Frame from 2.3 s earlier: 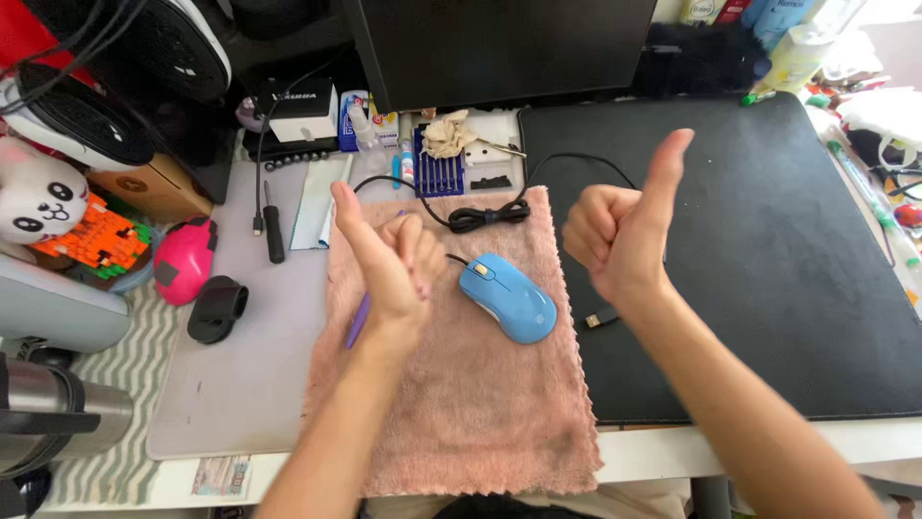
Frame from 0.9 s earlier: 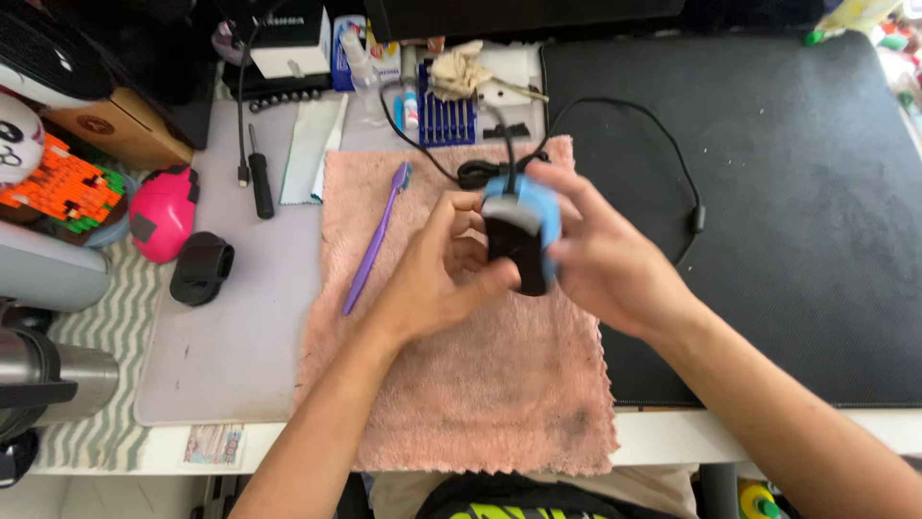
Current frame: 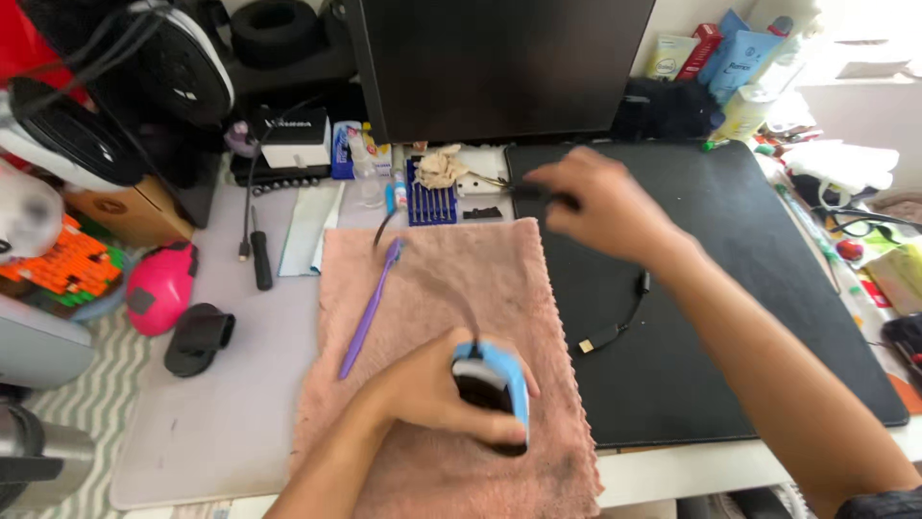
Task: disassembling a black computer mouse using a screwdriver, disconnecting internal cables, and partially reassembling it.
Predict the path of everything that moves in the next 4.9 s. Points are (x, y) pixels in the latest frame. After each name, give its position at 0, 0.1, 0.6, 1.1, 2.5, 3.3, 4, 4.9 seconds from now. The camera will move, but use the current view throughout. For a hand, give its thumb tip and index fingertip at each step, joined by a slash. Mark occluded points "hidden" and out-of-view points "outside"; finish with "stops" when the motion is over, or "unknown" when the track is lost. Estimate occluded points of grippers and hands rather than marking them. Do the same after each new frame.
blue and black wired mouse: (491, 395) (489, 397) (487, 371) (486, 345) stops
bundled black mouse cable: (545, 195) (591, 167) (619, 165) (579, 166) (595, 178) stops
cream drawstring pouch: (439, 167) (439, 167) (439, 167) (439, 167) (358, 225) (376, 220) stops
left hand: (525, 437)/(531, 398) (524, 401)/(515, 388) (506, 342)/(495, 347) (495, 315)/(484, 290) (335, 236)/(324, 226) (373, 258)/(376, 248) (315, 256)/(288, 241) (330, 263)/(312, 252)
right hand: (548, 213)/(534, 190) (584, 191)/(574, 165) (623, 180)/(619, 160) (577, 175)/(564, 162) (422, 198)/(417, 189) (417, 217)/(397, 215) (412, 212)/(393, 221) (408, 223)/(410, 215)

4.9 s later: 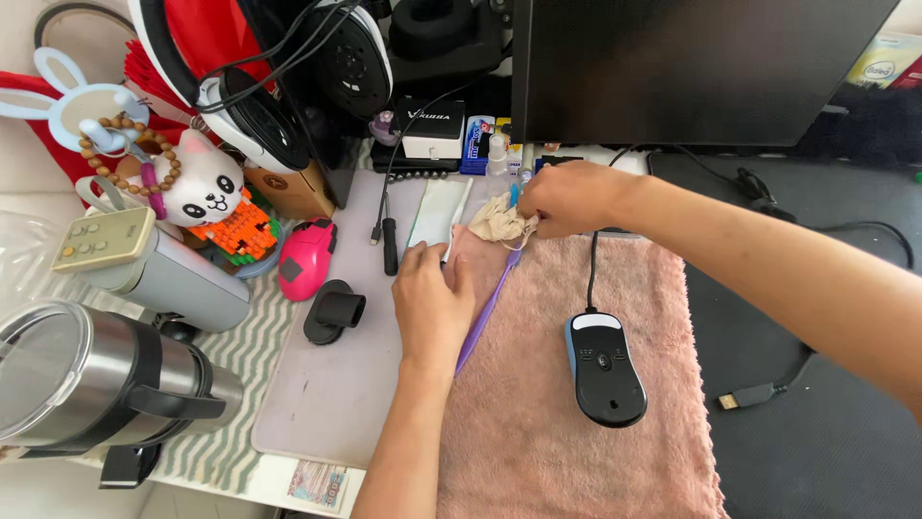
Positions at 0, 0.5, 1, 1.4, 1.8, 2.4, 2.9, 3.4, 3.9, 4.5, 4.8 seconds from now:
silver precision screwdriver: hidden hidden hidden (567, 247) (615, 235) (696, 217) (699, 217) (719, 206) (714, 222) (705, 218) (711, 223)
black plastic clip mount: (333, 311) (333, 311) (333, 311) (333, 311) (333, 311) (333, 311) (333, 311) (333, 311) (333, 311) (352, 318) (363, 321)
black-handled screwdriver: (389, 242) (389, 242) (389, 242) hidden hidden hidden hidden hidden (387, 224) (376, 223) (394, 228)
left hand: (461, 259)/(444, 246) (465, 253)/(445, 248) (464, 249)/(448, 241) (424, 219)/(423, 214) (413, 202)/(418, 203) (396, 200)/(406, 202) (445, 220)/(443, 196) (425, 252)/(438, 241) (401, 256)/(390, 239) (378, 249)/(364, 221) (407, 343)/(399, 301)
right hand: (540, 228)/(543, 220) (547, 224)/(555, 216) (593, 229)/(598, 221) (578, 253)/(590, 249) (578, 257)/(584, 261) (706, 245)/(689, 242) (699, 241)/(697, 250) (712, 233)/(710, 240) (712, 241)/(711, 242) (707, 251)/(711, 251) (709, 249)/(710, 246)

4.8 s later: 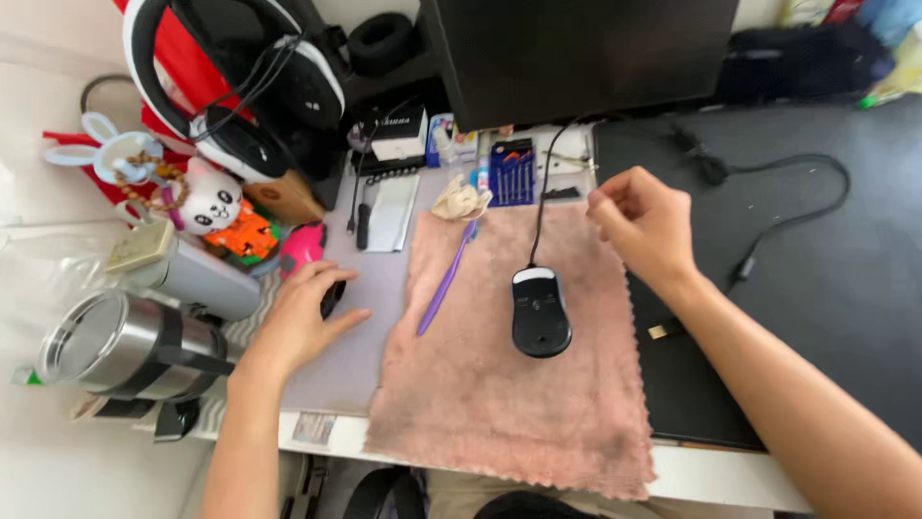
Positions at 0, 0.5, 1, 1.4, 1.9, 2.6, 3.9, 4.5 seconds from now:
blue and black wired mouse: (540, 311) (540, 311) (540, 311) (540, 313) (546, 332) (547, 291) stops
silver precision screwdriver: (592, 176) (588, 179) (580, 166) (607, 203) (601, 236) (577, 258) (540, 293) (533, 290)
black plastic clip mount: (331, 297) (337, 244) (397, 201) (385, 204) stops
left hand: (356, 307)/(351, 275) (351, 255)/(352, 219) (402, 208)/(401, 169) (513, 251)/(503, 246) (535, 272)/(539, 270) (510, 243)/(523, 227) stops
right hand: (594, 199)/(596, 196) (591, 199)/(593, 201) (593, 191)/(595, 176) (622, 196)/(610, 194) (603, 221)/(598, 227) (576, 254)/(581, 245) (526, 301)/(531, 286) (522, 298)/(520, 282)

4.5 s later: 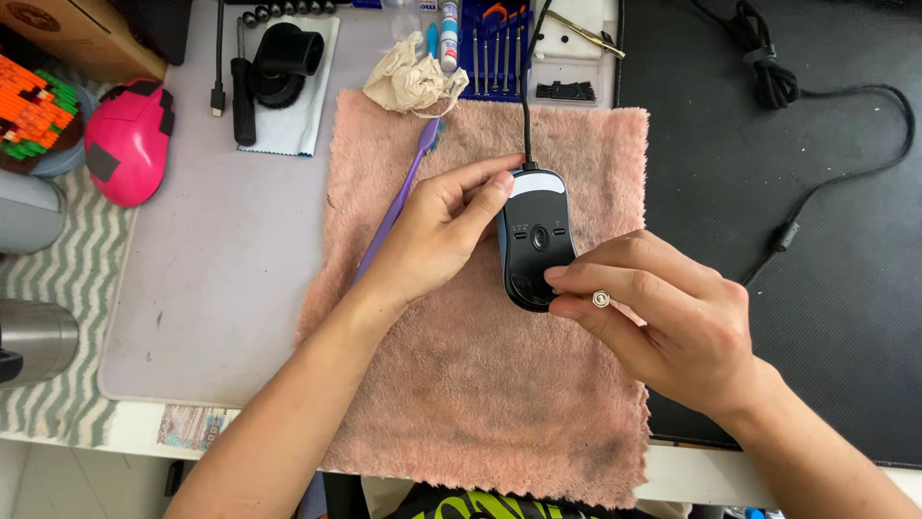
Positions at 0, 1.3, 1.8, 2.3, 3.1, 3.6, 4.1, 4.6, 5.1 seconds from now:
blue and black wired mouse: (536, 238) (532, 238) (534, 238) (535, 239) (550, 247) (519, 229) (514, 224) (508, 216) (496, 210)
silver precision screwdriver: (579, 296) hidden hidden hidden (566, 327) (531, 306) (505, 293) (517, 291) (561, 285)
left hand: (509, 180)/(526, 159) (536, 225)/(548, 188) (537, 229)/(550, 189) (544, 235)/(553, 188) (591, 274)/(542, 231) (541, 232)/(550, 185) (476, 212)/(525, 176) (468, 204)/(501, 149) (446, 196)/(491, 135)
right hand: (557, 305)/(556, 278) (548, 288)/(548, 267) (551, 302)/(539, 288) (550, 320)/(535, 316) (576, 353)/(578, 334) (542, 311)/(518, 329) (509, 299)/(497, 330) (523, 303)/(550, 322) (540, 275)/(546, 329)

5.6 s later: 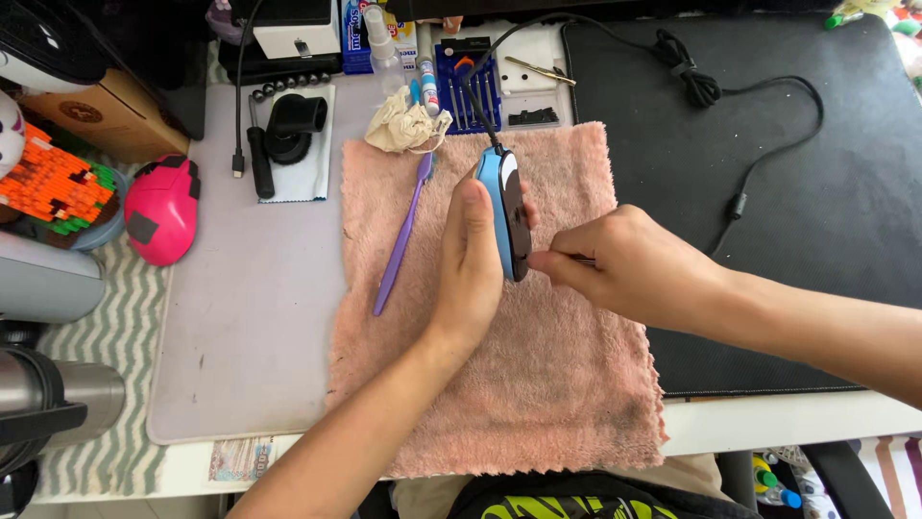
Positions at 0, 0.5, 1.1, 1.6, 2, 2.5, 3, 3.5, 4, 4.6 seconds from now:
silver precision screwdriver: (562, 259) (532, 263) (534, 260) (524, 254) (515, 250) (508, 246) (523, 225) (528, 229) (522, 224) (534, 220)
left hand: (468, 193)/(507, 171) (435, 169)/(513, 183) (444, 174)/(527, 190) (443, 172)/(529, 189) (442, 172)/(514, 192) (431, 171)/(512, 184) (444, 163)/(510, 173) (456, 165)/(529, 172) stops
right hand: (541, 258)/(564, 283) (526, 272)/(527, 251) (506, 278)/(501, 228) (516, 242)/(497, 234) (499, 266)/(482, 242) (513, 257)/(492, 228) (521, 215)/(503, 186) (540, 225)/(522, 190) (544, 241)/(503, 201) (533, 241)/(509, 193)

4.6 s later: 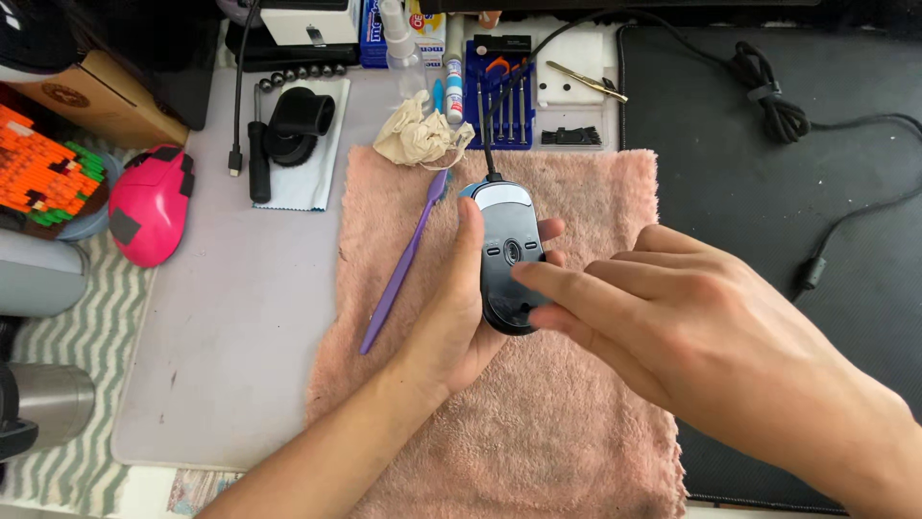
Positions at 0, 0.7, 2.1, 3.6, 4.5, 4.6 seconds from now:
blue and black wired mouse: (507, 255) (505, 252) (504, 254) (495, 256) (476, 244) (471, 241)
silver precision screwdriver: (547, 307) hidden hidden (587, 293) (574, 293) (577, 293)
left hand: (459, 203)/(554, 225) (461, 199)/(539, 210) (458, 198)/(550, 222) (434, 183)/(522, 204) (419, 176)/(519, 186) (418, 175)/(513, 182)
right hand: (544, 332)/(520, 268) (562, 327)/(507, 292) (563, 313)/(513, 296) (603, 308)/(544, 292) (559, 318)/(537, 309) (529, 331)/(517, 323)

